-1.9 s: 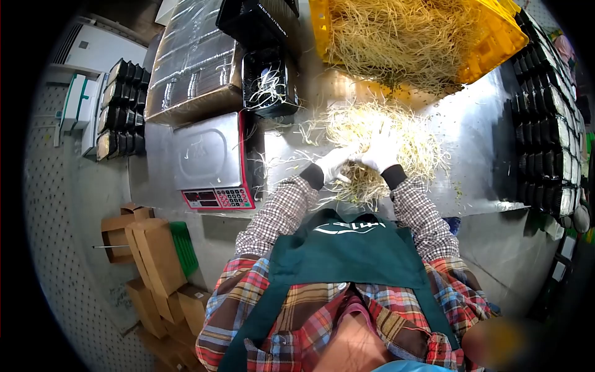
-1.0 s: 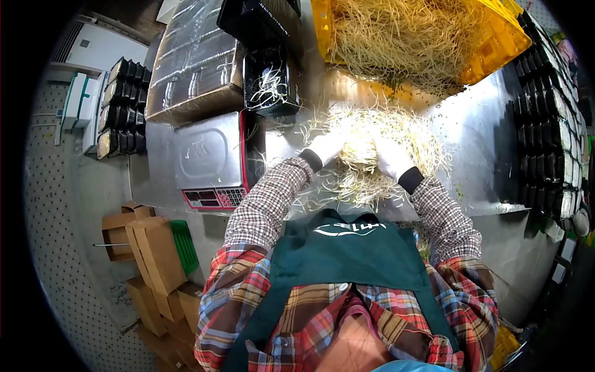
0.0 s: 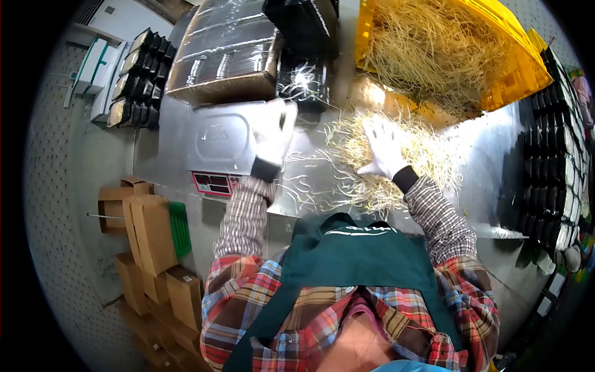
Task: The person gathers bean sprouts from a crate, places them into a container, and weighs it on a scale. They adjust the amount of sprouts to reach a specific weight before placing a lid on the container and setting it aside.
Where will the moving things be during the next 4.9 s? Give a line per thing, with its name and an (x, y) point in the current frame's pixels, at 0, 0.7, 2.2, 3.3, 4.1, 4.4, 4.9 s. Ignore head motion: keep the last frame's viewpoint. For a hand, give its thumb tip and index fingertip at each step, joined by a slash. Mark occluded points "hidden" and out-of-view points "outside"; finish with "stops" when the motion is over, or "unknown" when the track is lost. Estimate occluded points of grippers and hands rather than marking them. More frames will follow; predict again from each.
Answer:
black plastic tray: (302, 82) (302, 78) (230, 142) (209, 148) (204, 149) (193, 151) (209, 145)
handful of bean sprouts: (374, 138) (378, 127) (222, 143) (212, 145) (213, 145) (193, 151) (208, 145)
left hand: (292, 110)/(291, 106) (293, 45)/(289, 40) (215, 153)/(216, 134) (220, 139)/(208, 116) (231, 142)/(224, 120) (199, 134)/(204, 122) (230, 155)/(216, 122)
right hand: (361, 171)/(366, 121) (372, 143)/(388, 103) (230, 142)/(220, 123) (240, 140)/(224, 113) (262, 108)/(266, 107) (205, 129)/(200, 120) (226, 142)/(217, 126)

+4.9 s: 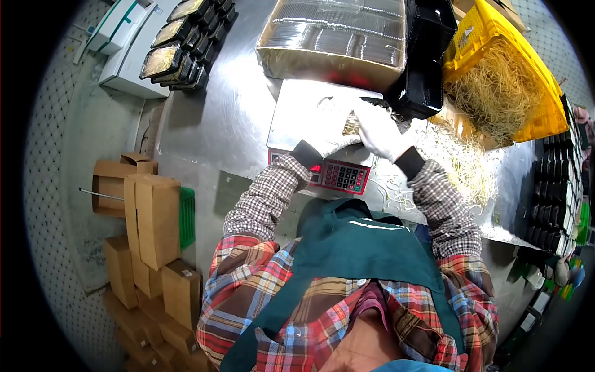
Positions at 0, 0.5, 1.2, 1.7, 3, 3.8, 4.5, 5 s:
loose pile of bean sprouts: (456, 166) (456, 166) (456, 166) (456, 166) (469, 173) (477, 178) (466, 177) (466, 177)
left hand: (362, 139)/(354, 100) (373, 136)/(374, 103) (321, 118)/(313, 102) (353, 123)/(356, 111) (404, 144)/(416, 145) (401, 140)/(409, 145) (405, 192)/(395, 188) (283, 146)/(268, 130)
right hand: (362, 125)/(355, 104) (388, 124)/(388, 115) (374, 115)/(371, 102) (358, 120)/(358, 114) (419, 175)/(422, 156) (420, 171)/(424, 152) (401, 119)/(397, 113) (396, 138)/(403, 100)

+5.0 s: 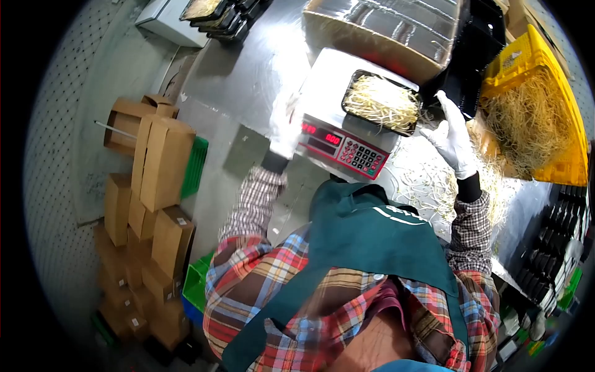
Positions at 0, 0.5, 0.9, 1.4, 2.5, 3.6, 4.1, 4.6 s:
handful of bean sprouts: (381, 101) (393, 104) (397, 107) (395, 106) (396, 106) (385, 100) stops
left hand: (308, 106)/(297, 88) (386, 114)/(394, 84) (396, 113)/(401, 92) (395, 108)/(399, 88) (394, 109)/(402, 92) (381, 105)/(390, 66) (385, 98)/(391, 82) (350, 70)/(356, 53)
right hand: (424, 129)/(439, 93) (420, 116)/(422, 88) (415, 143)/(439, 109) (459, 128)/(460, 127) (458, 125)/(459, 120) (399, 112)/(394, 84) (389, 96)/(394, 81) (444, 131)/(448, 126)

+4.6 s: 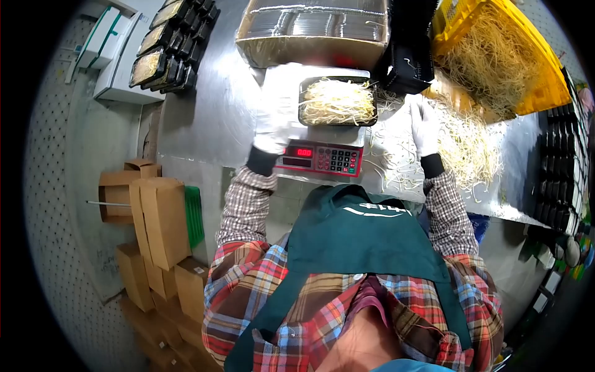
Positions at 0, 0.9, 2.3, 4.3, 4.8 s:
handful of bean sprouts: (337, 101) (342, 96) (348, 101) (328, 111) (337, 110)
left hand: (289, 88)/(290, 69) (325, 89)/(313, 64) (340, 91)/(342, 77) (349, 109)/(341, 91) (344, 39)/(343, 34)
right hand: (407, 107)/(410, 101) (409, 119)/(409, 121) (363, 94)/(357, 72) (338, 77)/(335, 64) (407, 101)/(412, 84)

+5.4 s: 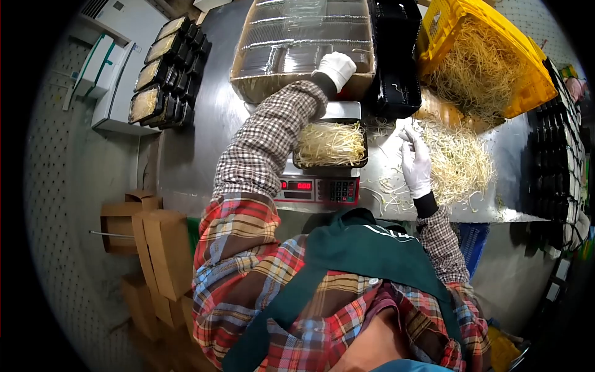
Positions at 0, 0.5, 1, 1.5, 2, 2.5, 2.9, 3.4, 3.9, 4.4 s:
clear plastic lid: (305, 11) (305, 11) outside outside (337, 119) (328, 145) (331, 145) (332, 147) (327, 149) (324, 149)
left hand: (342, 65)/(342, 66) (337, 49)/(333, 48) (310, 23)/(310, 21) (309, 15)/(308, 16) (312, 125)/(309, 106) (303, 133)/(300, 110) (328, 132)/(317, 117) (328, 136)/(313, 121) (298, 129)/(300, 126) (296, 160)/(297, 158)
right hand: (405, 145)/(408, 127) (407, 148)/(409, 130) (417, 160)/(421, 145) (414, 152)/(416, 137) (378, 101)/(381, 74) (361, 122)/(360, 114) (355, 123)/(354, 121) (355, 152)/(364, 153) (355, 151)/(363, 156) (351, 153)/(360, 157)

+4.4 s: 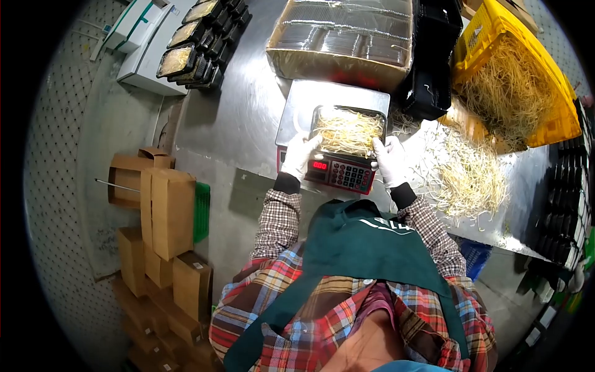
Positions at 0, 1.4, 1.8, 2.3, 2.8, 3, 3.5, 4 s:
black plastic tray: (348, 132) (306, 110) (300, 115) (299, 131) (183, 4) outside outside outside
clear plastic lid: (348, 130) (300, 106) (296, 113) (299, 138) (182, 2) outside outside outside
handful of bean sprouts: (348, 131) (304, 109) (299, 115) (302, 139) (183, 3) outside outside outside
left hand: (318, 137)/(318, 135) (306, 130)/(311, 129) (289, 138)/(288, 130) (282, 157)/(276, 155) (179, 11)/(181, 10) outside outside (252, 5)/outside
right hand: (373, 141)/(381, 146) (335, 129)/(340, 130) (340, 143)/(338, 149) (304, 111)/(300, 109) (316, 93)/(315, 91) (330, 96)/(329, 96) (317, 95)/(316, 93) (408, 188)/(445, 177)

